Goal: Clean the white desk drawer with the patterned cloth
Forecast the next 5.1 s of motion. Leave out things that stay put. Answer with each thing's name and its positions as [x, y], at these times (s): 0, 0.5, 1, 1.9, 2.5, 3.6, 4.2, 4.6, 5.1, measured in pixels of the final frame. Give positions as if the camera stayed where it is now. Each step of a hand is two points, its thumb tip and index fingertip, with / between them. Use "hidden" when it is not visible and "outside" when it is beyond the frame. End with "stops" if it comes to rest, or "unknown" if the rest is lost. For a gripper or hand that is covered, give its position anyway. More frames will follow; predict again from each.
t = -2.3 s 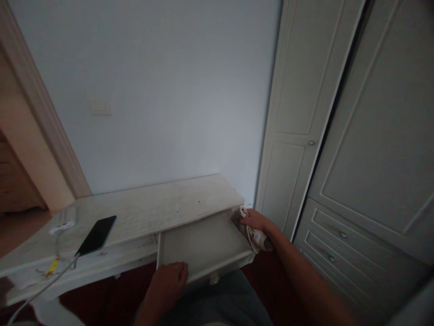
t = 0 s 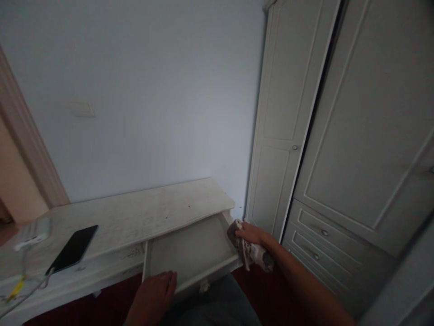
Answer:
grey and white patterned cloth: [248, 248] [181, 287] [240, 257] [239, 257] [195, 278] [234, 257] [186, 279] [219, 264] [191, 278]
left hand: [168, 284]/[176, 279] [168, 282]/[172, 286] [167, 284]/[175, 280] [168, 285]/[175, 281] [168, 282]/[173, 284] [162, 289]/[175, 279] [165, 286]/[173, 283] [161, 289]/[176, 277] [166, 285]/[173, 283]
right hand: [235, 229]/[234, 232] [177, 283]/[182, 262] [233, 247]/[232, 234] [233, 246]/[234, 234] [193, 275]/[195, 253] [229, 247]/[228, 238] [182, 276]/[186, 258] [217, 252]/[215, 246] [189, 273]/[191, 256]

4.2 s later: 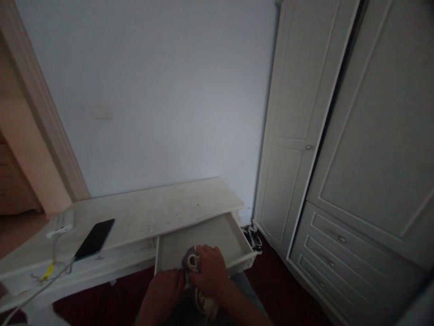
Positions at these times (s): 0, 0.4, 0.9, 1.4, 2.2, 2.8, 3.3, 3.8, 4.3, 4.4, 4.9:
grey and white patterned cloth: [195, 276] [227, 264] [201, 276] [227, 263] [199, 278] [233, 262] [210, 273] [203, 275] stops
right hand: [191, 272]/[195, 255] [226, 252]/[224, 246] [198, 270]/[200, 254] [226, 252]/[223, 243] [198, 272]/[198, 254] [231, 250]/[229, 240] [208, 262]/[208, 249] [201, 270]/[201, 251] stops

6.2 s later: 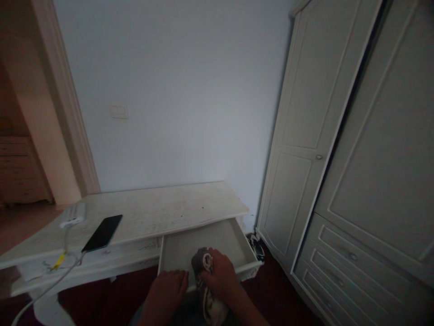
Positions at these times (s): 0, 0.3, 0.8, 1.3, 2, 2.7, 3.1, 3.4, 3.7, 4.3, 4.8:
grey and white patterned cloth: [206, 281] [206, 281] [206, 281] [233, 271] [193, 283] [226, 273] [206, 279] [237, 269] [246, 265] [201, 281] [233, 267]
right hand: [205, 274]/[205, 254] [205, 274]/[205, 254] [205, 274]/[205, 257] [234, 256]/[233, 249] [191, 274]/[194, 259] [225, 261]/[226, 247] [206, 272]/[208, 253] [235, 258]/[235, 245] [244, 255]/[243, 241] [199, 276]/[201, 256] [231, 265]/[229, 246]

